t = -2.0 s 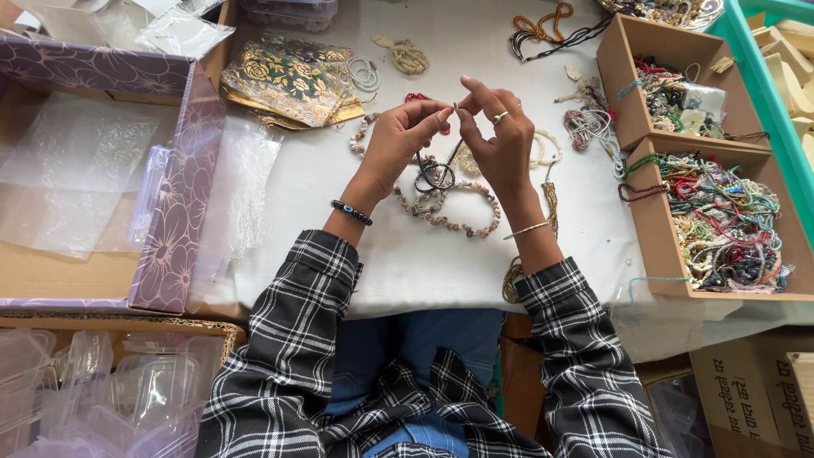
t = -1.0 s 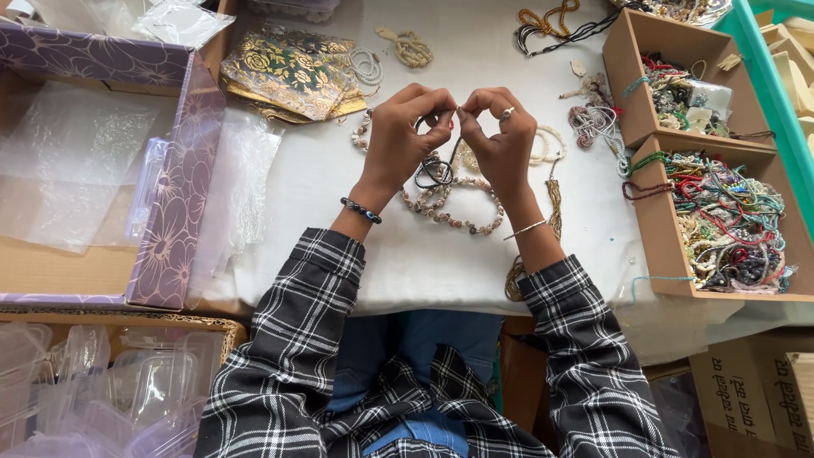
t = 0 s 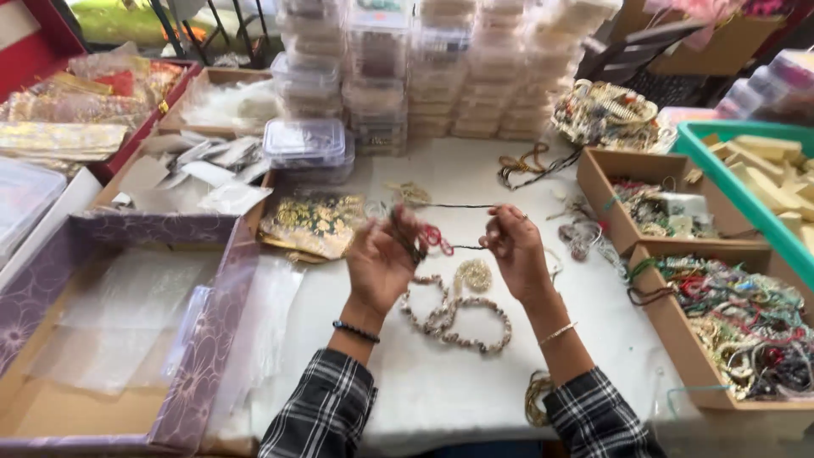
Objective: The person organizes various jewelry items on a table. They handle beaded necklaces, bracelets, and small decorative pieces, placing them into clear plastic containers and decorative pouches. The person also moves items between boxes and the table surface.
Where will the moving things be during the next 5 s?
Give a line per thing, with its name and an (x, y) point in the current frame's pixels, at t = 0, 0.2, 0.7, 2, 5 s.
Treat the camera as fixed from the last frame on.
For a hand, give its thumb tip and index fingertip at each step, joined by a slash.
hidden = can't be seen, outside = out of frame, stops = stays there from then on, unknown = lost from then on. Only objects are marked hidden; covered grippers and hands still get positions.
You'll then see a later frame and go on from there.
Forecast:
thin dark beaded necklace: (420, 239) (424, 263) (439, 279) (452, 284) (473, 266)
left hand: (379, 217)/(404, 211) (381, 219)/(427, 208) (421, 242)/(451, 269) (448, 268)/(459, 275) unknown
right hand: (508, 207)/(497, 212) (469, 252)/(461, 251) (464, 257)/(468, 252) (458, 263)/(440, 250) (481, 266)/(470, 249)

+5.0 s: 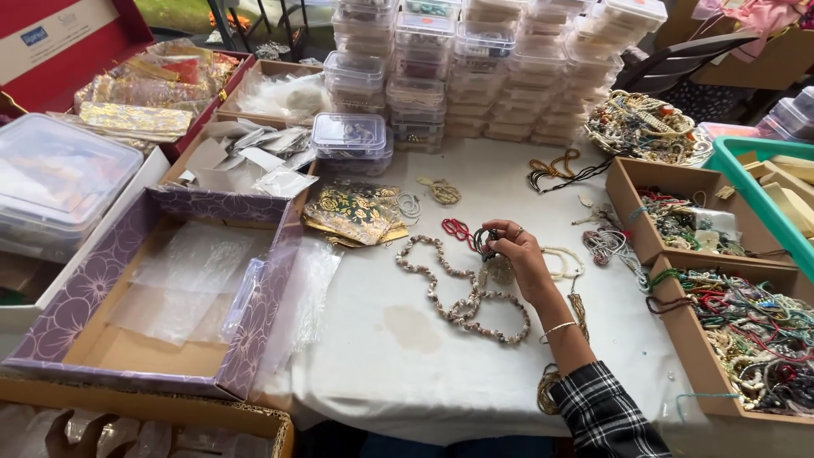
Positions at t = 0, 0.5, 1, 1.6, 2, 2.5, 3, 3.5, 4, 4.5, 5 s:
thin dark beaded necklace: (486, 243) (485, 243) (484, 243) (482, 247) (480, 251) (483, 255) (478, 253) (486, 250) (494, 247) (502, 243) (499, 219)
white and gold floral pouch: (135, 121) (135, 121) (135, 121) (135, 124) (135, 113) (147, 94) (340, 117) (472, 252) (452, 214) (462, 212) (440, 207)
small clear plastic box: hidden hidden outside (407, 261) stops
right hand: (493, 243)/(484, 227) (493, 244)/(484, 227) (489, 245)/(481, 228) (491, 248)/(481, 233) (487, 257)/(479, 242) (489, 262)/(481, 246) (488, 256)/(476, 244) (514, 227)/(488, 233) (494, 232)/(491, 231) (497, 237)/(498, 239) (495, 226)/(494, 205)

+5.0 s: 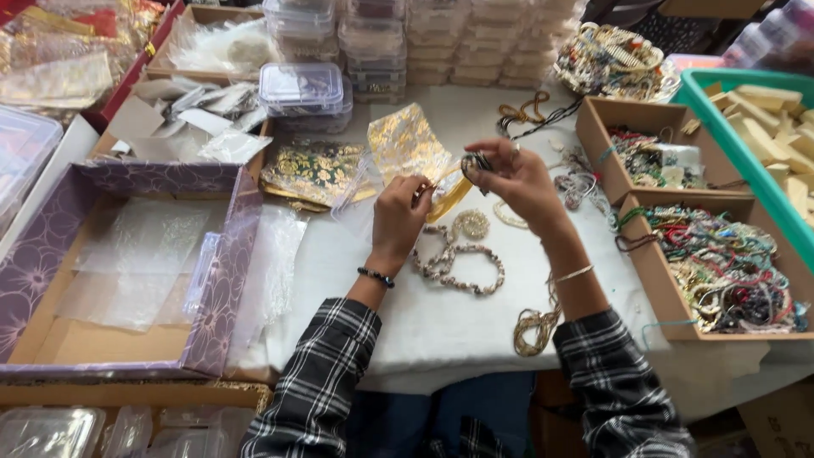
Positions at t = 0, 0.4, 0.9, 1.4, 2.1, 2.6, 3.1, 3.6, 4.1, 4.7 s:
thin dark beaded necklace: (476, 165) (441, 183) (436, 192) (434, 190) (438, 179) (441, 169) (448, 184) (427, 172) hidden hidden
white and gold floral pouch: (411, 155) (405, 153) (407, 155) (399, 158) (451, 129) (452, 98) (480, 128) (443, 139) (435, 159) (414, 145)
left hand: (430, 191)/(426, 183) (420, 179)/(418, 175) (422, 173)/(417, 173) (425, 181)/(424, 172) (419, 145)/(405, 142) (439, 176)/(446, 153) (430, 161)/(454, 155) (402, 161)/(433, 152) (385, 154)/(385, 136) (396, 157)/(377, 129)
right hand: (471, 173)/(469, 150) (455, 185)/(451, 161) (452, 175)/(437, 160) (463, 199)/(439, 198) (481, 115)/(490, 98) (463, 22)/outside (485, 44)/(482, 17) (478, 73)/(472, 71) (497, 172)/(490, 169) (437, 158)/(421, 163)

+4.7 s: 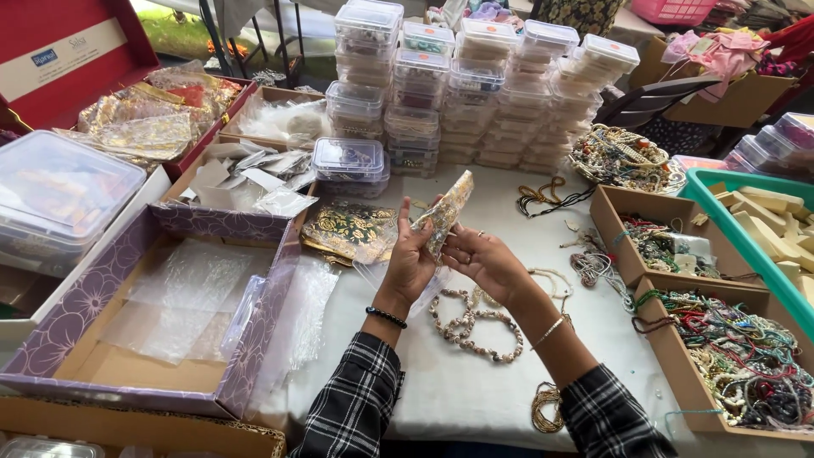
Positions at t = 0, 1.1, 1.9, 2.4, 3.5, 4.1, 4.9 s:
white and gold floral pouch: (446, 212) (472, 223) (473, 220) (476, 226) (520, 243) (478, 261) (478, 272)
small clear plastic box: (382, 271) (382, 271) (382, 271) (382, 271) (449, 256) (485, 256) (485, 263)
left hand: (426, 222)/(410, 197) (450, 234)/(461, 225) (471, 258)/(473, 242) (474, 265)/(474, 247) (465, 290)/(462, 275) (473, 293)/(487, 284) (487, 301)/(469, 263)
right hand: (463, 226)/(447, 229) (481, 243)/(480, 227) (474, 245)/(475, 227) (475, 271)/(480, 229) (527, 239)/(522, 226) (484, 256)/(489, 239) (490, 260)/(486, 259)

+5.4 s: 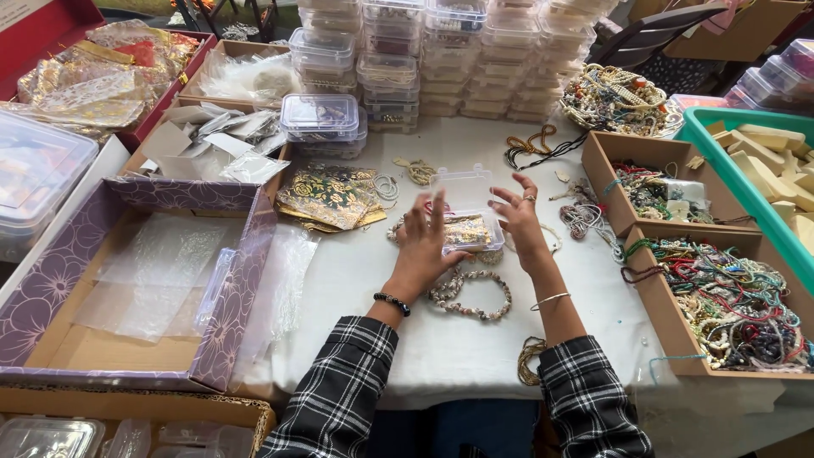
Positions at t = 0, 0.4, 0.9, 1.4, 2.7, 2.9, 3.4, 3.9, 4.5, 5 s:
chunky shell bead necklace: (459, 291) (459, 291) (459, 291) (456, 280) (451, 242) (464, 251) (459, 251) (463, 235) (477, 253) (473, 244)
white and gold floral pouch: (466, 232) (461, 236) (458, 236) (435, 134) hidden hidden hidden hidden hidden hidden
small clear plastic box: (467, 225) (462, 234) (458, 234) (438, 130) (403, 51) stops
left hand: (472, 260)/(443, 193) (461, 270)/(455, 215) (438, 258)/(456, 221) (451, 249)/(437, 217) (363, 178)/(390, 216) (343, 179)/(388, 164) (371, 184)/(439, 191) (404, 201)/(465, 221) (432, 201)/(482, 235) (423, 202)/(479, 223)
right hand: (500, 199)/(508, 180) (476, 231)/(473, 232) (477, 260)/(473, 236) (448, 157)/(454, 122) (540, 198)/(510, 188) (512, 208)/(507, 210) (479, 241)/(466, 225) (474, 217)/(468, 205) (473, 217)/(466, 209) (476, 213)/(468, 213)

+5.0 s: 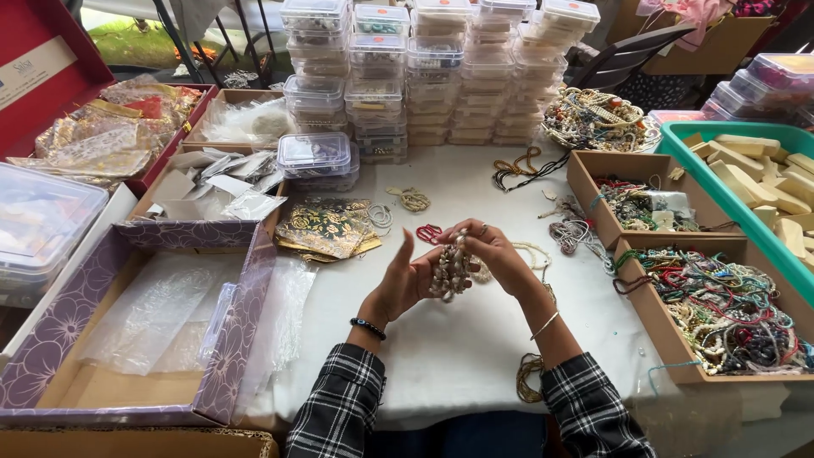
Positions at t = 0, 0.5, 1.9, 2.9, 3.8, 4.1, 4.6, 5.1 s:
chunky shell bead necklace: (450, 270) (445, 265) (462, 269) (475, 272) (479, 262) (480, 246) (520, 220) (543, 174)
small clear plastic box: hidden hidden hidden outside outside (87, 452) (498, 210) (472, 246)
left hand: (404, 230)/(463, 248) (416, 233)/(464, 252) outside outside outside outside (466, 204)/(453, 176) (432, 238)/(458, 231)
right hand: (459, 238)/(452, 239) (462, 270)/(438, 225) (464, 263)/(456, 244) (476, 267)/(469, 248) (482, 255)/(476, 230) (497, 239)/(491, 215) (510, 228)/(516, 204) (522, 205)/(524, 183)

